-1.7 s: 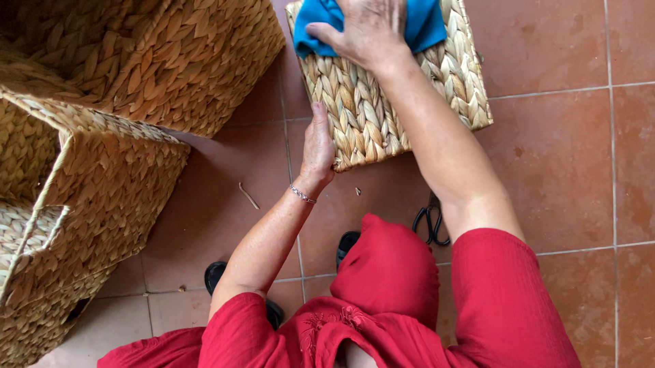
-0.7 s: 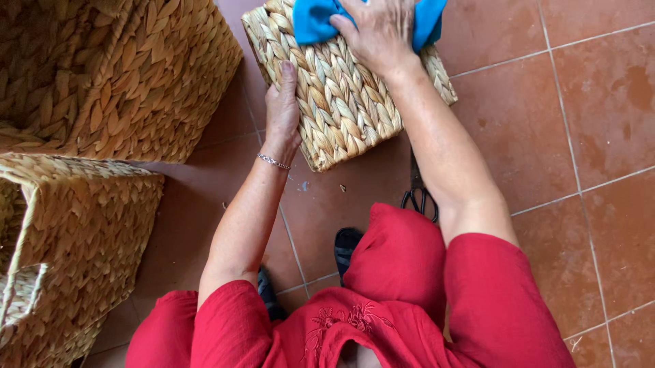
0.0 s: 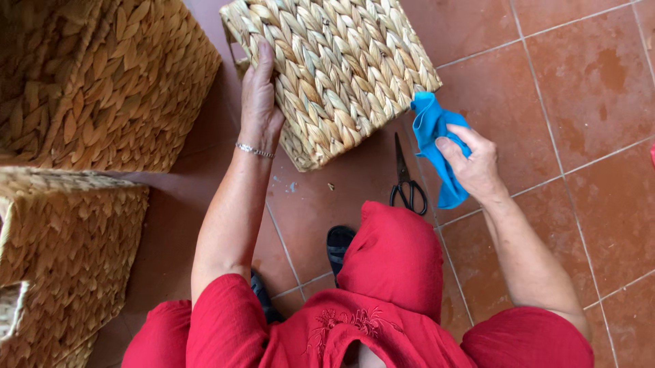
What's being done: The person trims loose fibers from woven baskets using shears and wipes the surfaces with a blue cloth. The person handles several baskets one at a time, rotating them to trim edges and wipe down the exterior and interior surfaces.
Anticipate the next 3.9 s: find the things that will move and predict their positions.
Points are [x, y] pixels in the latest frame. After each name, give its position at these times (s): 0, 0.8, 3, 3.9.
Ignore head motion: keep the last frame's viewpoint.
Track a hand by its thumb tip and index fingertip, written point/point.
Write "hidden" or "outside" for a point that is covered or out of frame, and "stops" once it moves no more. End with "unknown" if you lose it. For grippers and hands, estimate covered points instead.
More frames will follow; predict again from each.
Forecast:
small woven basket: [330, 72] [376, 93] [355, 104] [360, 104]
blue cloth: [440, 143] [510, 73] [425, 73] [437, 139]
left hand: [261, 42]/[284, 36] [345, 165]/[346, 120] [283, 121]/[308, 126] [292, 31]/[302, 46]
right hand: [437, 142]/[443, 127] [507, 72]/[516, 59] [438, 77]/[445, 60] [442, 137]/[448, 119]

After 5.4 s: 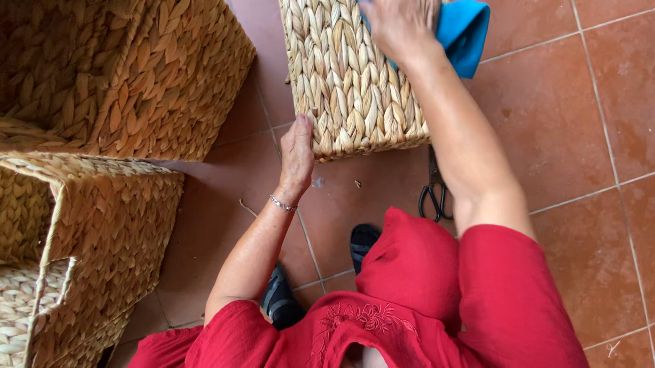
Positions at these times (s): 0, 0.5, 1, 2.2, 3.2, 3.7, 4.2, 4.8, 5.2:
small woven basket: [358, 72] [369, 68] [358, 78] [337, 88] [369, 70] [354, 61] [245, 149] hidden outside
blue cloth: [445, 33] [350, 125] [440, 50] [458, 176] [412, 220] [438, 203] [523, 270] [586, 353] outside
black shears: [435, 186] [435, 186] [435, 186] [435, 186] [435, 186] [433, 168] [449, 177] [521, 215] [570, 256]
left hand: [301, 118]/[315, 135] [293, 119]/[314, 114] [295, 115]/[315, 113] [272, 91]/[286, 90] [319, 87]/[335, 90] [355, 64]/[369, 67] [261, 212]/[302, 204] unknown
right hand: [370, 20]/[359, 8] [343, 164]/[327, 145] [405, 48]/[429, 17] [466, 166]/[462, 161] [433, 203]/[443, 198] [435, 184]/[428, 184] [471, 197]/[462, 196] [506, 253]/[504, 260] [529, 291]/[546, 304]

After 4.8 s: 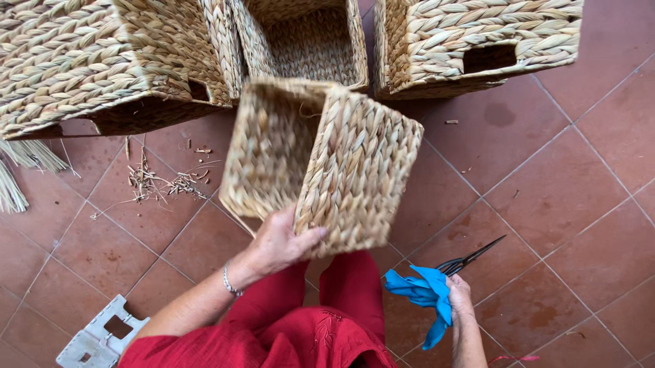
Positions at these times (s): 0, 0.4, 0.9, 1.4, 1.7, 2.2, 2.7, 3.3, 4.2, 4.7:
small woven basket: [319, 166] [294, 60] [304, 56] [327, 56] [324, 53] [322, 46] [324, 32] [324, 32] hidden hidden
blue cloth: [425, 296] [421, 306] [411, 301] [410, 298] [404, 297] [408, 309] [397, 308] outside outside outside
black shears: [463, 262] [461, 272] [446, 263] [439, 255] [435, 254] [438, 265] [446, 277] outside outside outside
left hand: [323, 228]/[323, 199] [291, 136]/[298, 124] [289, 135]/[300, 123] [300, 122]/[309, 116] [298, 121]/[312, 101] [309, 124]/[315, 80] [302, 213]/[308, 206] outside/[485, 346] outside outside
right hand: [440, 267]/[436, 268] [434, 276]/[433, 282] [421, 272]/[420, 277] [415, 267]/[415, 268] [410, 268]/[410, 268] [411, 279]/[414, 281] [414, 288]/[416, 283] outside outside outside

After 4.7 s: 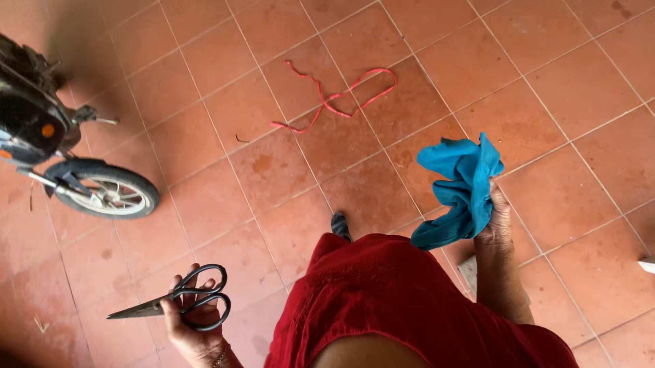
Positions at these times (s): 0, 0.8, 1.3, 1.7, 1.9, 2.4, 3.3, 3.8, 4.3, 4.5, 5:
blue cloth: [461, 189] [510, 55] outside outside outside outside outside outside outside outside outside
black shears: [179, 302] outside outside outside outside outside outside outside outside outside outside
left hand: [166, 301]/[182, 278] [271, 4]/[289, 10] outside outside outside outside outside outside outside outside outside
right hand: [494, 183]/[475, 164] [532, 51]/[534, 47] outside outside outside outside outside outside outside outside outside

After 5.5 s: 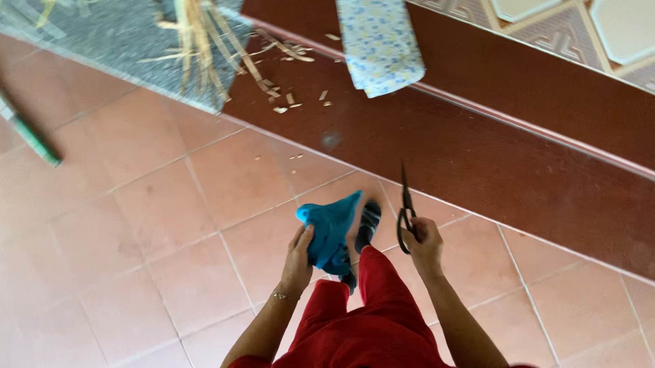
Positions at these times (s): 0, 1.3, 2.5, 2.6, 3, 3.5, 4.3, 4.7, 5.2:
blue cloth: [330, 233] [338, 68] [429, 16] [426, 18] [405, 5] outside outside outside [285, 30]
black shears: [406, 210] [456, 65] [468, 29] [468, 29] [468, 29] [468, 29] hidden hidden hidden
folded white fabric with blue and yellow print: [379, 43] [379, 43] [379, 43] [373, 50] [332, 45] [268, 10] [315, 48] [280, 44] [270, 73]
bunch of thin straw strips: hidden hidden outside outside outside outside outside outside [331, 61]
left hand: [309, 226]/[321, 219] [330, 69]/[332, 66] [371, 56]/[333, 58] [371, 58]/[334, 57] [328, 54]/[326, 52] [289, 16]/[286, 12] [313, 48]/[310, 53] [292, 56]/[285, 60] [278, 82]/[267, 94]
right hand: [403, 229]/[412, 220] [448, 87]/[454, 80] [430, 10]/[436, 6] [427, 14]/[434, 10] outside outside outside outside [297, 43]/[288, 35]

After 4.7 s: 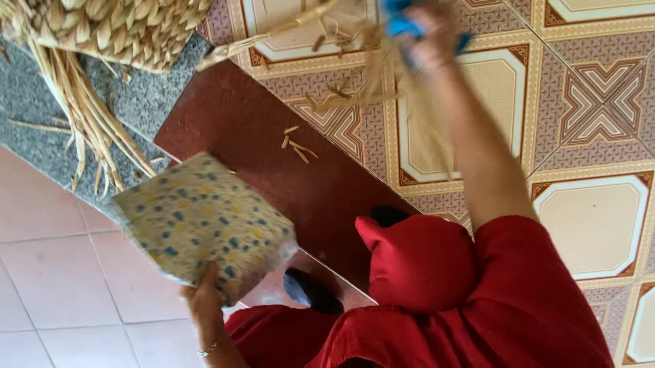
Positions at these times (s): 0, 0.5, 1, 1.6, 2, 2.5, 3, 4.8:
blue cloth: [414, 26] [214, 211] [526, 109] [260, 228] [245, 207] outside outside outside
folded white fabric with blue and yellow print: [205, 225] [163, 309] [164, 302] outside outside [208, 306] [296, 183] [299, 188]
bunch of thin straw strips: [420, 102] [285, 239] [311, 240] [230, 281] [257, 264] stops
flat wide straw strip: [374, 87] [326, 163] [302, 203] [193, 231] [212, 239] stops
left hand: [213, 264]/[205, 255] [170, 332]/[151, 338] [176, 332]/[153, 337] outside outside [248, 345]/[237, 339] [291, 159]/[261, 141] [311, 100]/[276, 83]
right hand: [400, 27]/[398, 19] [229, 237]/[216, 223] [497, 125]/[520, 111] [284, 256]/[266, 252] [256, 208]/[247, 196] outside outside outside

